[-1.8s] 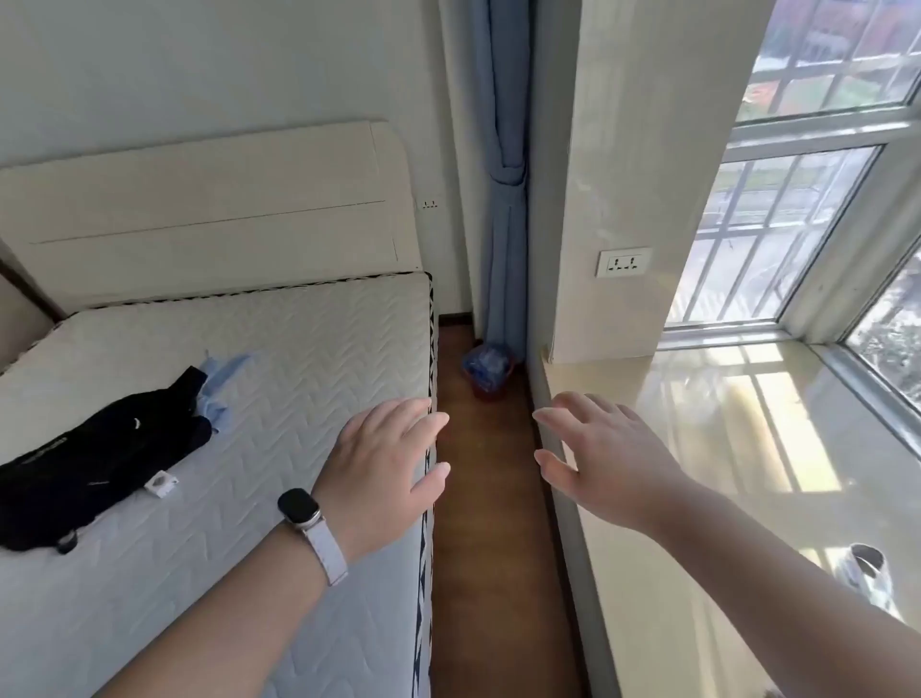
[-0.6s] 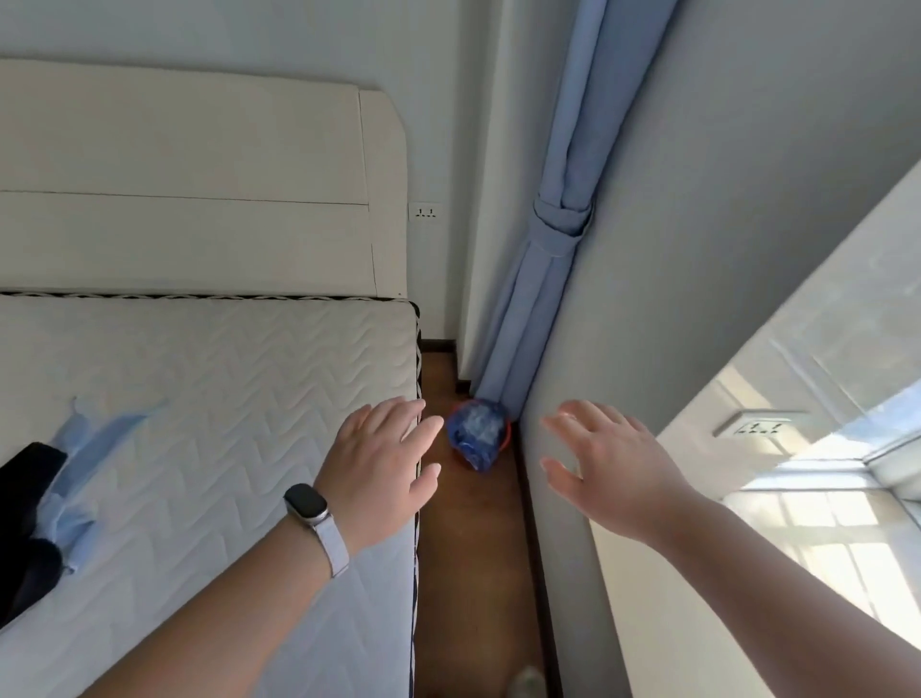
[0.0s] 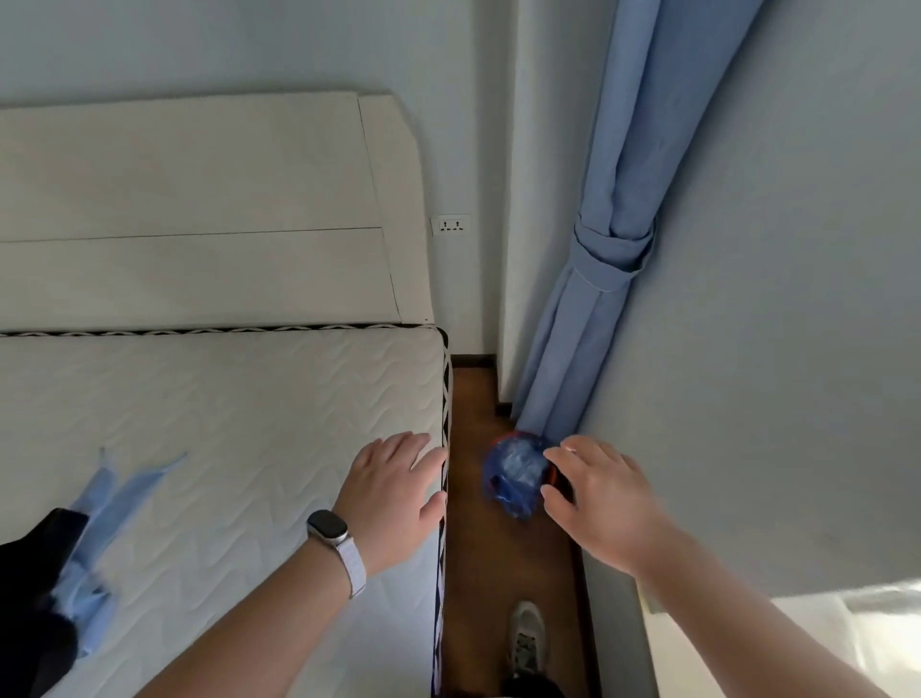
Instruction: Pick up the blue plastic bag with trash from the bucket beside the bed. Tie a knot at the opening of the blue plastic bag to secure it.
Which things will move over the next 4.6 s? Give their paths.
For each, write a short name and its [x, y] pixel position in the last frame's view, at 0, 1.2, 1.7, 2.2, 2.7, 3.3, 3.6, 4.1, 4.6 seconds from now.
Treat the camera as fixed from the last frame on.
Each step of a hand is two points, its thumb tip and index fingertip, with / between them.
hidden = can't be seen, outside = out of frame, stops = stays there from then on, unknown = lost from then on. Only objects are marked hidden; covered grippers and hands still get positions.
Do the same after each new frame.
blue plastic trash bag: [515, 471] [515, 471] [515, 471] [517, 465] [516, 465] [511, 435] [508, 420] [500, 351] [505, 287]
left hand: [435, 497]/[436, 461] [483, 461]/[487, 455] [495, 507]/[497, 494] [499, 473]/[497, 482] [498, 459]/[499, 467] [493, 415]/[495, 418] [486, 381]/[487, 386] [475, 296]/[478, 289] [495, 183]/[500, 184]
right hand: [551, 495]/[556, 465] [522, 456]/[527, 446] [512, 506]/[517, 493] [512, 509]/[523, 497] [532, 494]/[546, 498] [530, 437]/[530, 440] [530, 400]/[530, 403] [524, 299]/[527, 300] [534, 171]/[535, 176]

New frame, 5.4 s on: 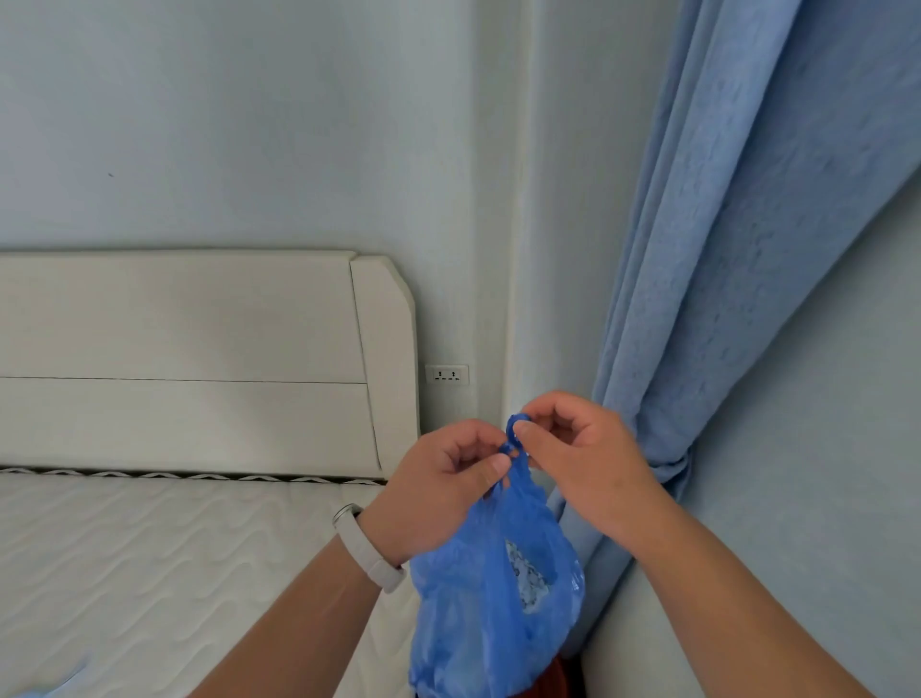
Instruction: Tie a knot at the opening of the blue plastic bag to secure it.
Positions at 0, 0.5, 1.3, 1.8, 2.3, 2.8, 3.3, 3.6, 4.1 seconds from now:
blue plastic trash bag: [495, 583] [476, 577] [508, 581] [512, 599] [510, 557] [479, 545] [507, 575] [513, 572] [470, 526]
left hand: [504, 459]/[512, 456] [510, 454]/[499, 453] [524, 474]/[512, 460] [518, 469]/[507, 462] [510, 435]/[492, 433] [508, 427]/[493, 428] [490, 438]/[503, 435] [472, 441]/[482, 444] [390, 454]/[398, 456]
right hand: [516, 423]/[513, 429] [502, 453]/[493, 446] [521, 433]/[514, 427] [515, 459]/[515, 475] [539, 440]/[525, 442] [503, 450]/[495, 443] [527, 444]/[527, 465] [543, 443]/[548, 466] [593, 439]/[596, 463]

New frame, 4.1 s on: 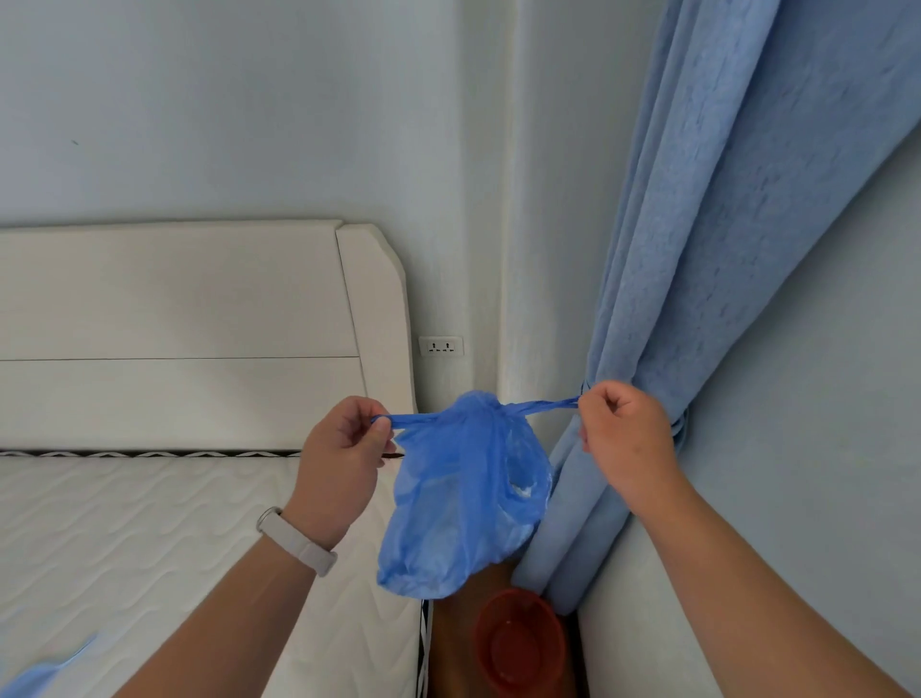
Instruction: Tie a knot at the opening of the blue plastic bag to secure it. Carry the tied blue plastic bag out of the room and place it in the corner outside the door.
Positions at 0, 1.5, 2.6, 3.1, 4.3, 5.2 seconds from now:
blue plastic trash bag: [465, 492] [520, 583] outside hidden hidden hidden
left hand: [381, 423]/[389, 425] [496, 439]/[501, 432] outside unknown
right hand: [588, 403]/[591, 426] [498, 428]/[495, 425] outside unknown

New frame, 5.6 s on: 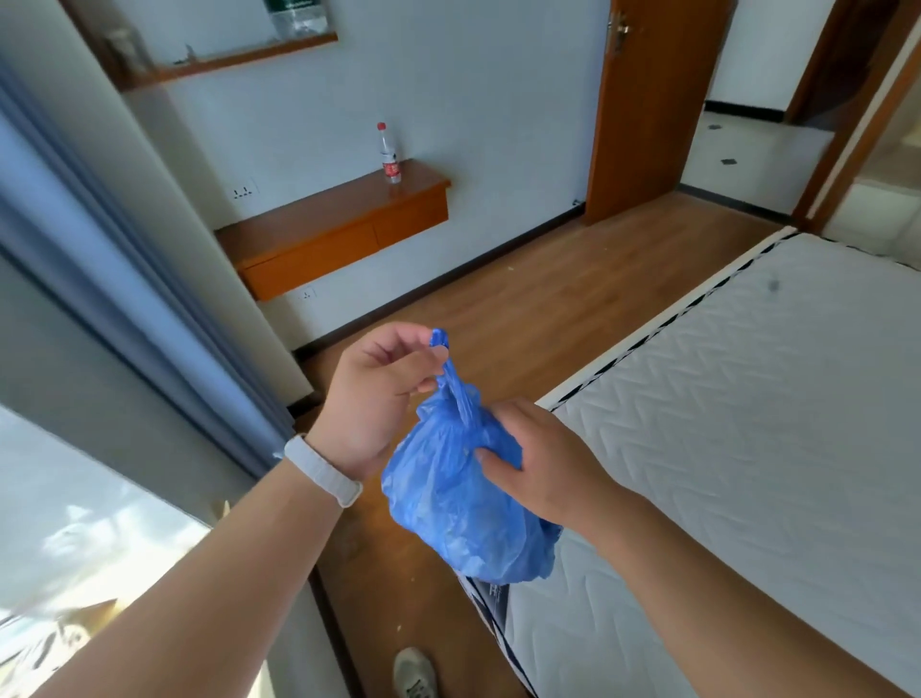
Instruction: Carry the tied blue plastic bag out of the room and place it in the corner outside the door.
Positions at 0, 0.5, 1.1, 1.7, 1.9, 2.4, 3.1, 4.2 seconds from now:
blue plastic trash bag: [463, 486] [273, 380] [258, 334] [303, 234] [316, 230] [320, 205] [330, 178] [455, 125]
left hand: [444, 355]/[445, 346] [262, 293]/[255, 286] [254, 253]/[248, 246] [297, 176]/[296, 170] [312, 169]/[312, 164] [325, 149]/[330, 147] [347, 127]/[347, 123] [470, 82]/[473, 80]
right hand: [477, 448]/[483, 428] [306, 371]/[311, 347] [284, 328]/[290, 313] [320, 242]/[323, 229] [333, 232]/[337, 219] [335, 208]/[344, 197] [349, 184]/[361, 174] [468, 130]/[477, 122]

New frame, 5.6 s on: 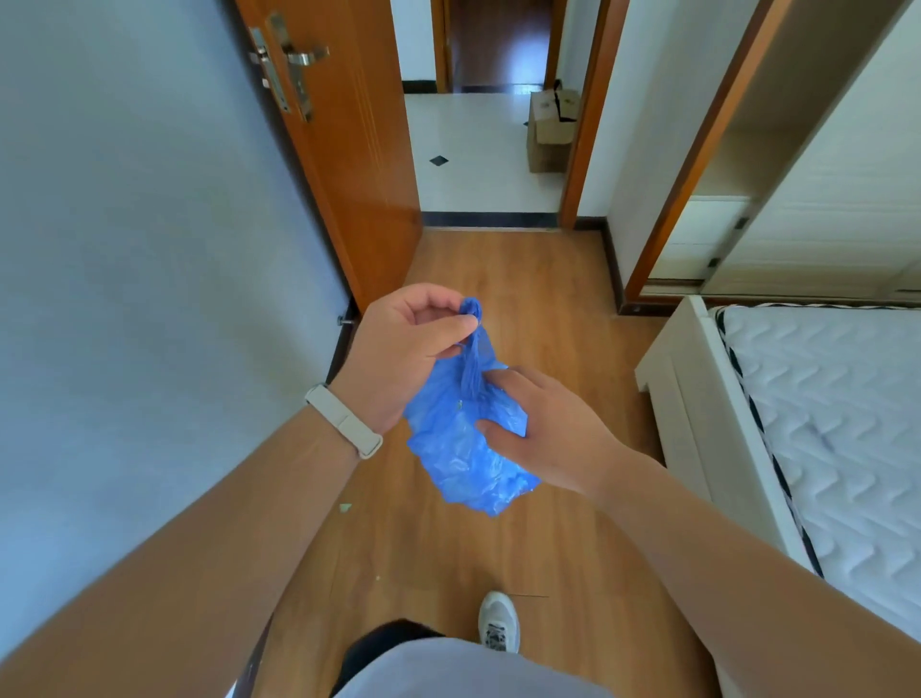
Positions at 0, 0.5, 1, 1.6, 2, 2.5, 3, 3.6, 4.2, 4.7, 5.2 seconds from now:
blue plastic trash bag: [463, 429] [477, 320] [422, 195] [442, 149] [487, 89] [498, 70] [473, 36] [489, 27] [566, 3] [597, 26] [611, 61]
left hand: [469, 321]/[472, 311] [483, 217]/[486, 212] [433, 123]/[433, 112] [459, 86]/[460, 77] [499, 37]/[500, 31] [512, 18]/[514, 10] outside outside outside outside [634, 47]/[638, 39]
right hand: [482, 421]/[477, 378] [493, 313]/[491, 282] [447, 206]/[451, 183] [457, 154]/[460, 136] [498, 99]/[493, 86] [510, 78]/[508, 66] [490, 48]/[492, 38] [507, 39]/[511, 30] [577, 16]/[582, 10] [603, 46]/[610, 40] [613, 80]/[621, 74]

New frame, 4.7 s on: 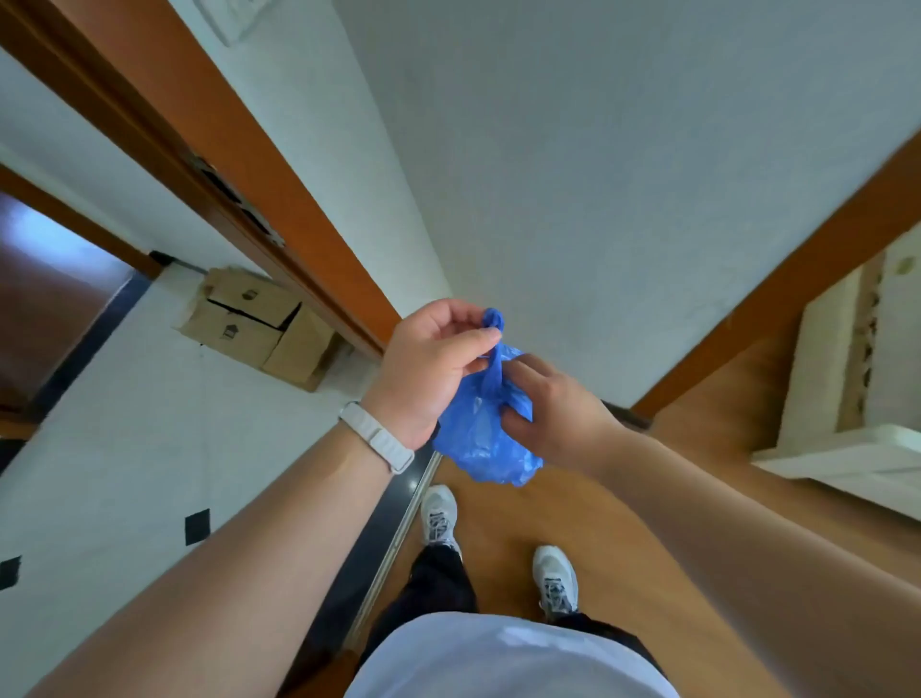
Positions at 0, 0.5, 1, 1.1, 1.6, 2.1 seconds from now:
blue plastic trash bag: [484, 420] [475, 359] [503, 369] [508, 377] [522, 402] [527, 398]
left hand: [494, 334]/[495, 323] [493, 308]/[493, 298] [512, 340]/[512, 333] [514, 352]/[514, 345] [530, 381]/[530, 376] [524, 380]/[529, 375]
right hand: [510, 409]/[497, 379] [501, 369]/[500, 348] [517, 380]/[518, 366] [519, 386]/[521, 371] [532, 406]/[538, 395] [540, 407]/[548, 397]

